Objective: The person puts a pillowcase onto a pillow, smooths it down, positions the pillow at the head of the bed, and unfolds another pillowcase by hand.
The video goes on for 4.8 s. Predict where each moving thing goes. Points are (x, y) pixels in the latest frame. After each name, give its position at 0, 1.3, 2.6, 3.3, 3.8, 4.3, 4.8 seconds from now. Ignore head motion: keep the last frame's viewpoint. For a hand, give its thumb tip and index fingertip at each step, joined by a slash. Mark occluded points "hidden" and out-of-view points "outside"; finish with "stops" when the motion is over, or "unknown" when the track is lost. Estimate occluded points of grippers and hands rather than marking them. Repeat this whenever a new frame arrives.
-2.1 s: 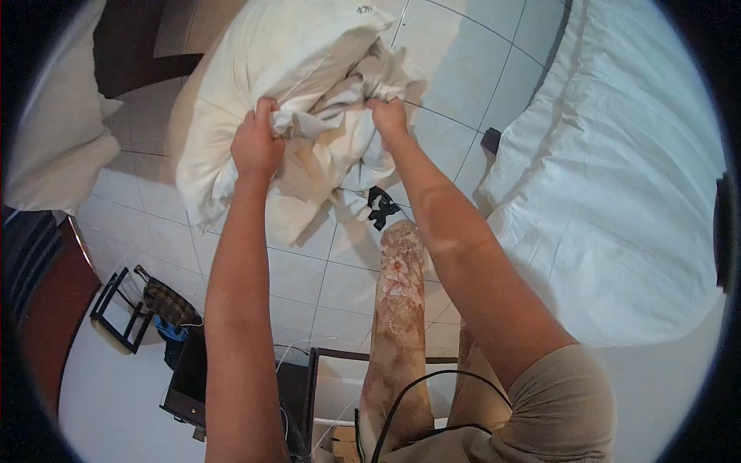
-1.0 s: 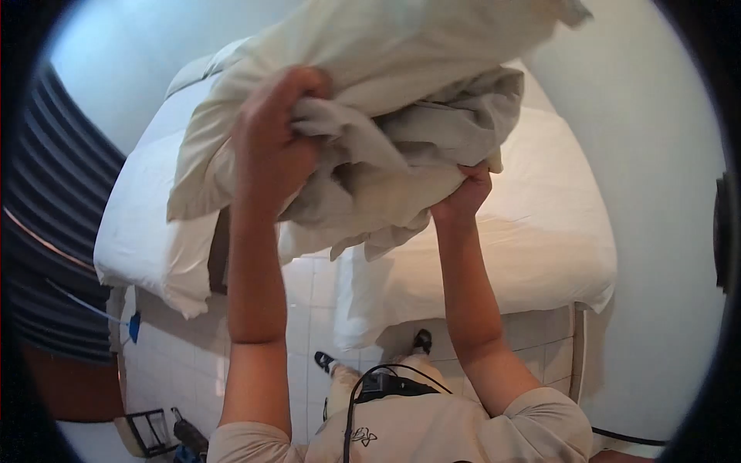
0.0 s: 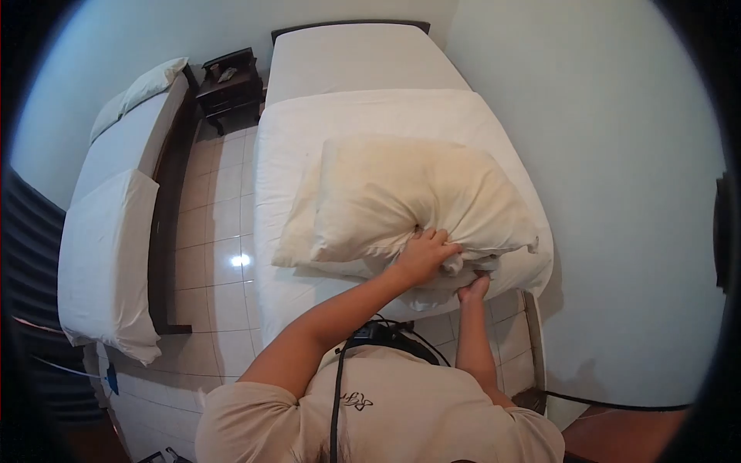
cream pillow: (419, 194) (459, 147) (439, 176) hidden hidden hidden (438, 183)
cream pillow: (303, 226) (428, 231) (357, 228) hidden hidden hidden (356, 232)
left hand: (439, 262)/(460, 250) (378, 257)/(368, 242) (313, 178)/(312, 174) (325, 166)/(327, 162) (327, 207)/(330, 195) (351, 180)/(350, 163) (263, 221)/(252, 234)
right hand: (482, 264)/(474, 254) (546, 202)/(548, 203) (388, 265)/(384, 239) unknown

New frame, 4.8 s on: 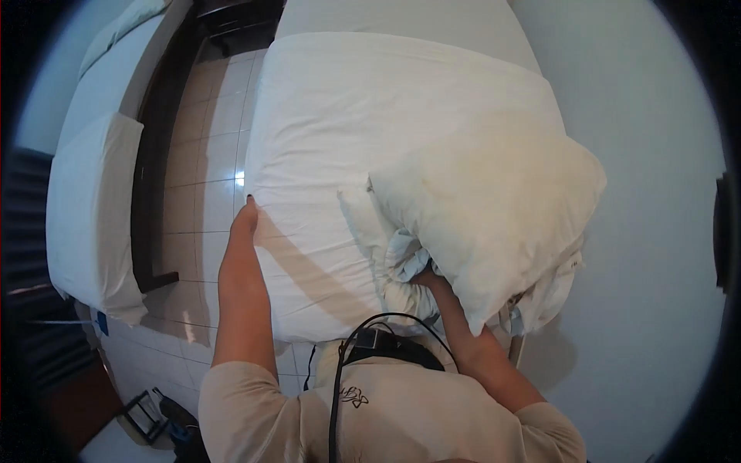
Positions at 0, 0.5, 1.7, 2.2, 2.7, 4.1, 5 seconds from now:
cream pillow: (489, 208) (532, 222) (342, 218) (343, 238) (359, 217) stops
cream pillow: (370, 237) (440, 305) (563, 439) stops
off-white pillowcase: hidden hidden (477, 265) (522, 278) (552, 273) (433, 284) (514, 275)
crumpled grayish pillowcase: hidden hidden (537, 233) (582, 247) (575, 199) (606, 328) (606, 328)
left hand: (256, 193)/(243, 202) (457, 217)/(490, 199) (313, 320)/(298, 304) (329, 320)/(303, 299) (380, 305)/(389, 273) (444, 317)/(448, 259) (406, 244)/(429, 224)
right hand: (397, 275)/(402, 244) (420, 307)/(423, 294) (499, 273)/(494, 278) (560, 288)/(554, 272) (577, 272)/(574, 263) (491, 320)/(510, 283) (651, 327)/(661, 339)

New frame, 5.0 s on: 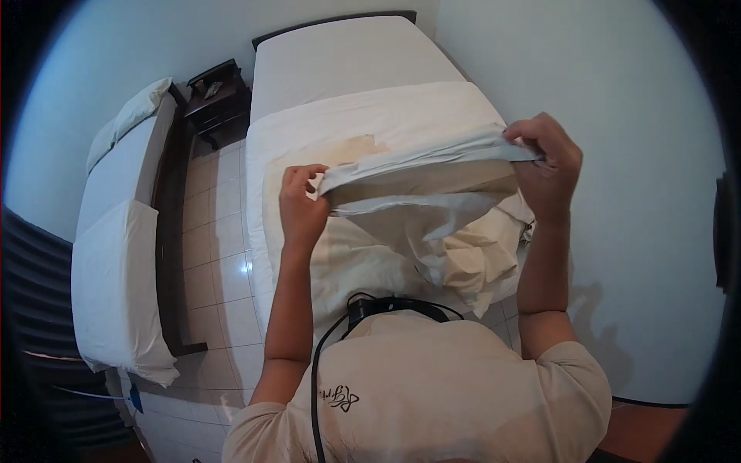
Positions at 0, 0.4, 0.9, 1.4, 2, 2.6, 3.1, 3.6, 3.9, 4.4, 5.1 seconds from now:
off-white pillowcase: (417, 197) (416, 185) (478, 197) (406, 239) (398, 222) (398, 222) (398, 222) (398, 222) (398, 222) (415, 235) (418, 133)
left hand: (324, 191)/(327, 172) (292, 173)/(283, 155) (354, 221)/(353, 214) (381, 217)/(390, 204) (541, 252)/(551, 247) (509, 263)/(521, 257) (512, 256)/(523, 249) (507, 262)/(518, 257) (433, 201)/(443, 188) (386, 235)/(380, 233) (390, 63)/(386, 59)
right hand: (512, 141)/(514, 133) (550, 122)/(561, 120) (584, 123)/(577, 117) (423, 223)/(411, 213) (389, 302)/(380, 301) (412, 307)/(405, 304) (378, 281)/(373, 274) (355, 246)/(352, 238) (380, 229)/(375, 221) (436, 197)/(439, 197) outside

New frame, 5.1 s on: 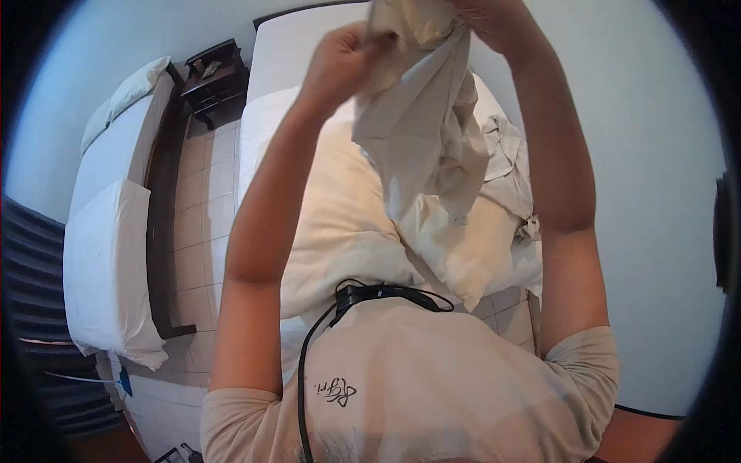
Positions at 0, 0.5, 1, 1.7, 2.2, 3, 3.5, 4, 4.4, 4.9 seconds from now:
off-white pillowcase: (419, 116) (363, 89) (374, 75) (370, 84) (375, 65) (360, 69) (355, 76) (359, 82) (351, 67) outside
left hand: (394, 43)/(390, 39) outside (253, 22)/(244, 22) (203, 16)/(214, 19) outside outside (191, 17)/(200, 13) (209, 44)/(220, 14) (207, 33)/(211, 13) unknown
right hand: outside outside outside outside outside outside outside (529, 25)/(503, 9) (523, 13)/(502, 1) outside

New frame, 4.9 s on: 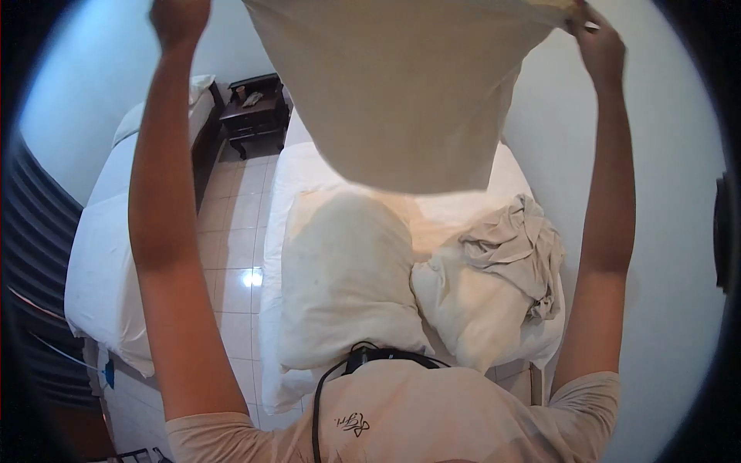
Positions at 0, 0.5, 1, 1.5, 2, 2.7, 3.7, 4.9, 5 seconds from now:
off-white pillowcase: (399, 87) (372, 256) (362, 289) (376, 288) (370, 288) (372, 290) (375, 287) (367, 291) (366, 292)
left hand: outside (259, 350)/(262, 345) (289, 355)/(289, 352) (382, 352)/(384, 351) (337, 343)/(344, 336) (287, 327)/(286, 321) (269, 342)/(265, 347) (264, 350)/(264, 345) (266, 349)/(264, 346)
right hand: (567, 13)/(571, 6) (504, 327)/(502, 325) (490, 353)/(491, 348) (486, 356)/(486, 351) (488, 346)/(477, 336) (490, 336)/(493, 313) (497, 330)/(501, 324) (513, 325)/(513, 323) (513, 326)/(513, 323)

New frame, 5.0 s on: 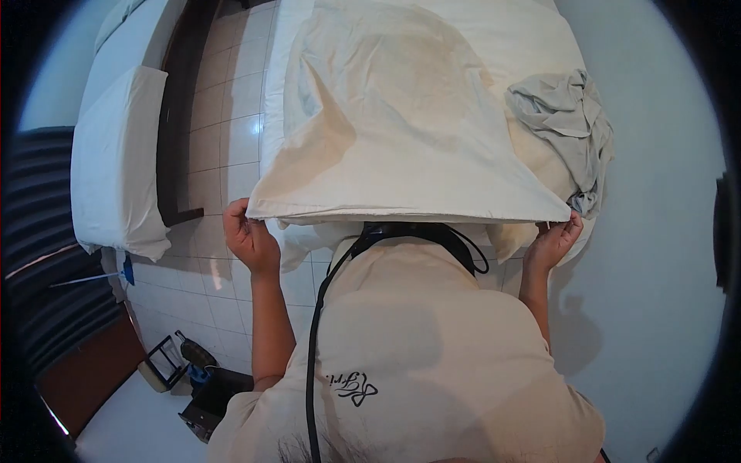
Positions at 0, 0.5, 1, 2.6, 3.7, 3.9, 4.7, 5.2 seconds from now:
off-white pillowcase: (396, 122) (392, 121) (392, 131) outside outside outside outside outside
left hand: (253, 207)/(251, 202) (270, 196)/(267, 187) (281, 167)/(305, 158) unknown
right hand: (567, 215)/(567, 211) (559, 210)/(560, 203) (523, 182)/(510, 177) unknown

